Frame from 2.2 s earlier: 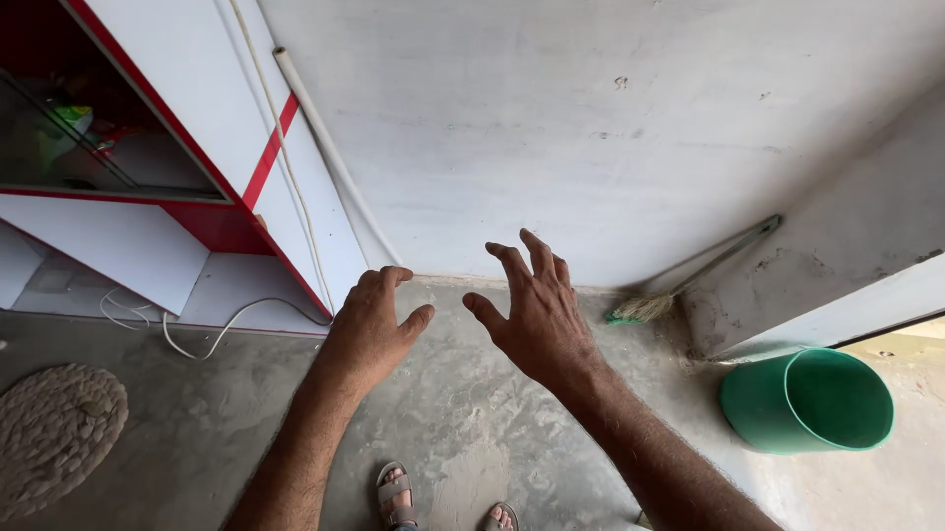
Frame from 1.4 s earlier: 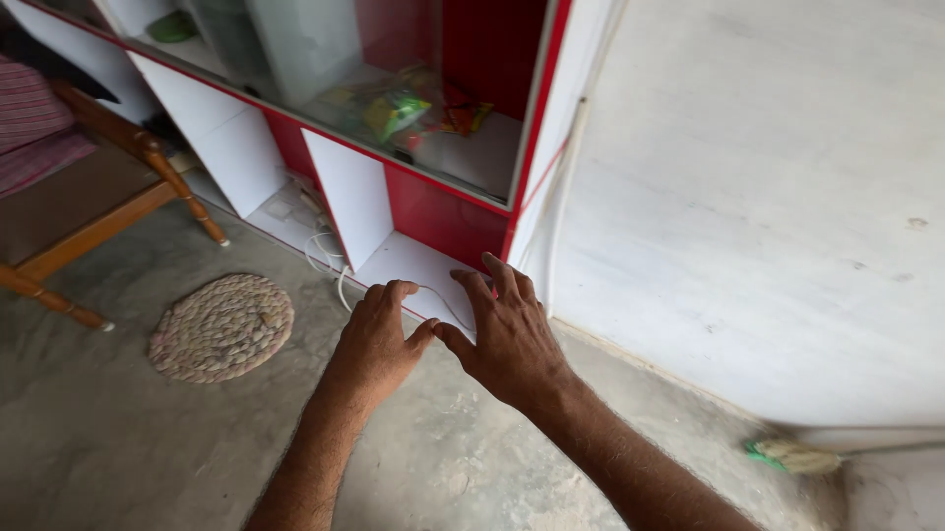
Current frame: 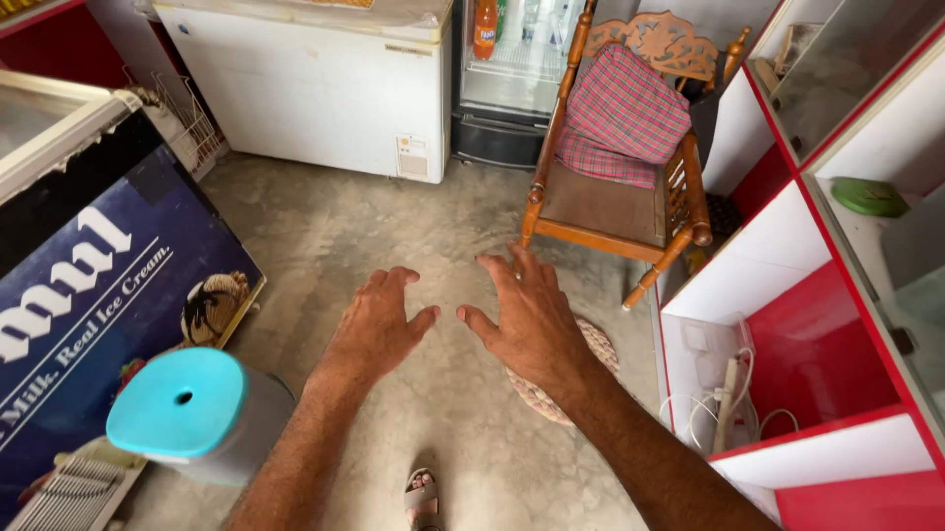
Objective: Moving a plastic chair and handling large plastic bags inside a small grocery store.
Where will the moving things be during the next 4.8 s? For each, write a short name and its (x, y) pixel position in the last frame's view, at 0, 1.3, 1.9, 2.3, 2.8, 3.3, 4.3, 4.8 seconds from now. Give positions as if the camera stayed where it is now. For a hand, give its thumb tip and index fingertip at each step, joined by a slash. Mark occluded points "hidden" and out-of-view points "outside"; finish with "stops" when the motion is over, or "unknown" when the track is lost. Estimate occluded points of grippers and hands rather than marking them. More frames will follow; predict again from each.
left hand: (433, 314)/(409, 279) (397, 106)/(384, 90) (380, 55)/(370, 46) (339, 10)/outside outside outside outside outside
right hand: (462, 315)/(486, 259) (406, 90)/(420, 65) (394, 41)/(406, 21) outside outside outside outside outside

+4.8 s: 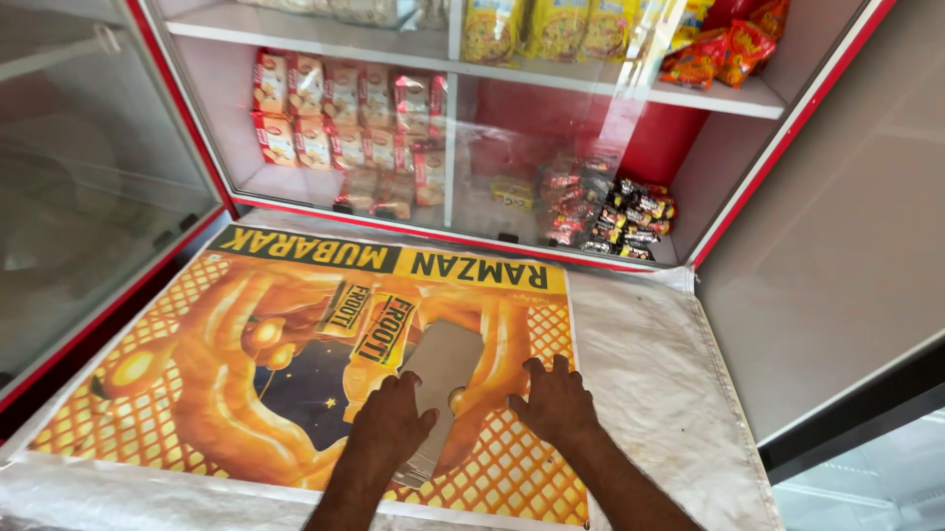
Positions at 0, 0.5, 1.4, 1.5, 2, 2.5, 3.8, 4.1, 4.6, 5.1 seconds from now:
orange Frooti banner with white back: (340, 361) (340, 361) (331, 359) (330, 360) (307, 363) (307, 363) (309, 390) (309, 389) (309, 395) (310, 398)
left hand: (435, 417)/(414, 382) (469, 437)/(451, 393) (432, 442)/(419, 405) (430, 443)/(418, 407) (427, 428)/(424, 415) (358, 375)/(339, 369) (352, 430)/(329, 375) (364, 437)/(355, 394) (314, 415)/(278, 393) (273, 429)/(230, 417)
right hand: (510, 403)/(528, 364) (520, 419)/(547, 386) (525, 423)/(579, 397) (527, 430)/(581, 401) (425, 373)/(445, 351) (445, 437)/(457, 399) (418, 411)/(457, 377) (410, 418)/(442, 406) (418, 434)/(453, 416) (388, 427)/(423, 378)

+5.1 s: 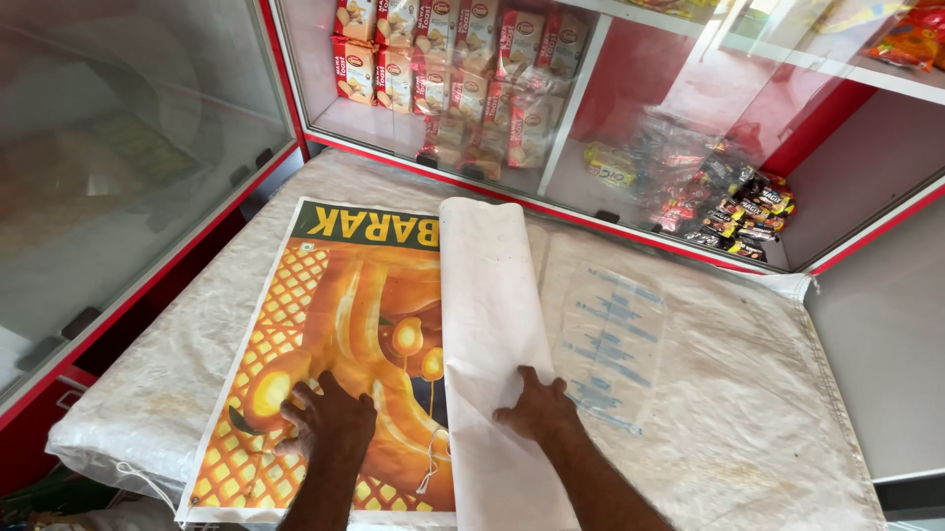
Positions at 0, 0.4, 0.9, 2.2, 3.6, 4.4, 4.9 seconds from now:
orange Frooti banner with white back: (387, 361) (385, 360) (384, 359) (398, 360) (433, 348) outside outside
left hand: (367, 397)/(322, 379) (362, 390)/(315, 374) (301, 389)/(240, 381) (413, 364)/(397, 363) (419, 377)/(385, 354) outside outside
right hand: (493, 414)/(526, 364) (503, 423)/(531, 371) (502, 421)/(529, 369) (431, 420)/(458, 378) (454, 369)/(468, 378) outside outside

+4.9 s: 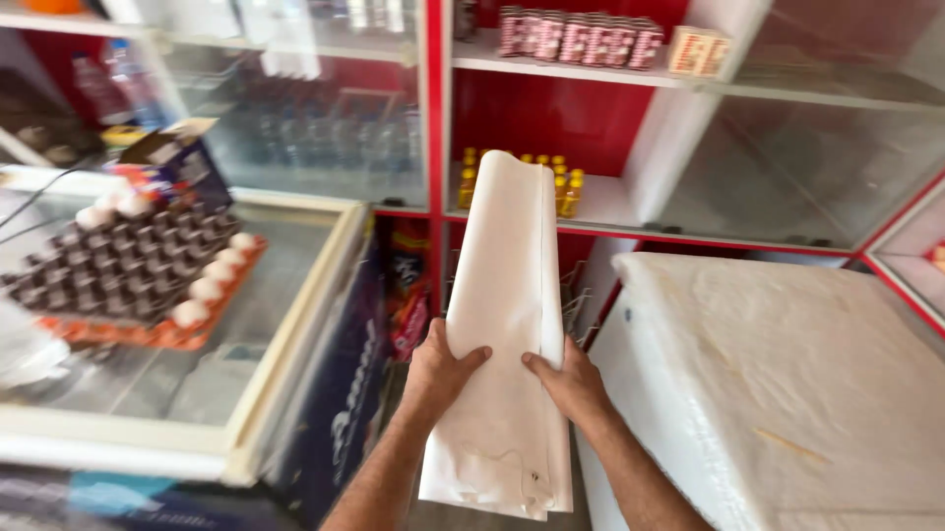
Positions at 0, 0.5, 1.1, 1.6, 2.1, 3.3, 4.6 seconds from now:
orange Frooti banner with white back: (502, 339) (267, 420) (221, 335) (239, 325) (218, 309) stops
small wooden stick: (791, 445) (791, 445) (791, 445) (791, 445) (791, 445) (791, 445) (818, 452)
left hand: (489, 351)/(454, 337) (256, 429)/(218, 413) (188, 357)/(146, 308) (211, 344)/(191, 326) (241, 332)/(231, 314) (691, 412)/(690, 387) (800, 445)/(803, 440)
right hand: (523, 357)/(541, 340) (308, 426)/(342, 395) (250, 353)/(285, 334) (282, 332)/(325, 333) (315, 324)/(356, 321) (762, 469)/(791, 472) (879, 529)/outside

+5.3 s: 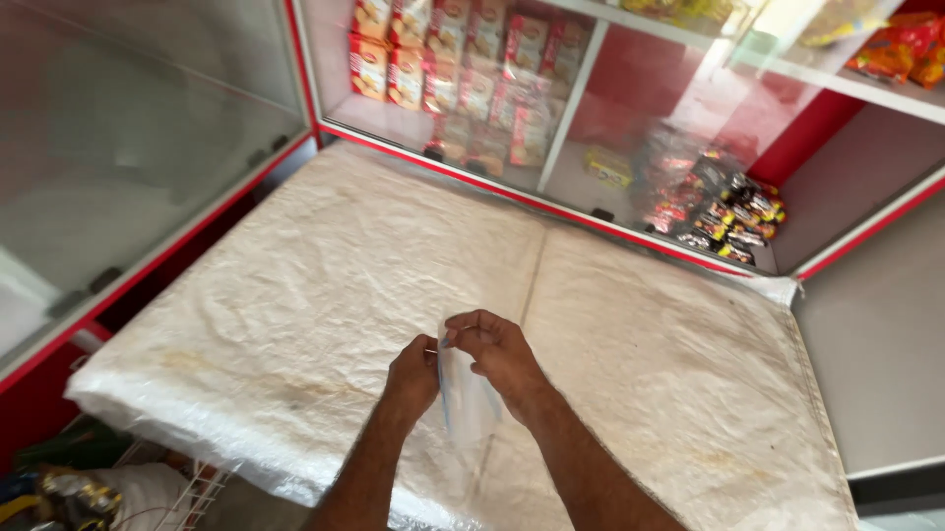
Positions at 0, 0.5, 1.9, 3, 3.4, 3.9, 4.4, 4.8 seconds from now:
clear plastic bag with blue print: (465, 386) (417, 470) hidden hidden hidden hidden hidden hidden
left hand: (444, 356)/(445, 354) (411, 433)/(411, 412) unknown
right hand: (450, 337)/(448, 326) (404, 438)/(407, 434) unknown

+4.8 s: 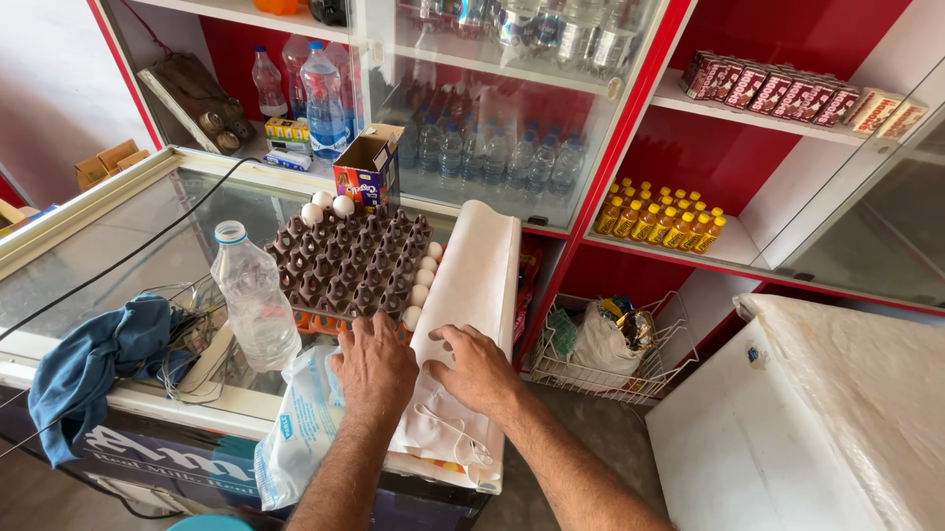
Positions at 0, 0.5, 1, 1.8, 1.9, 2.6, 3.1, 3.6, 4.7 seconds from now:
left hand: (401, 351)/(387, 331) (438, 336)/(434, 317) (550, 366)/(550, 352) (719, 454)/(718, 431) (756, 463)/(754, 438) outside outside outside outside
right hand: (427, 368)/(436, 339) (463, 361)/(472, 336) (566, 388)/(576, 366) (800, 482)/(811, 469) (844, 503)/(854, 492) outside outside outside outside

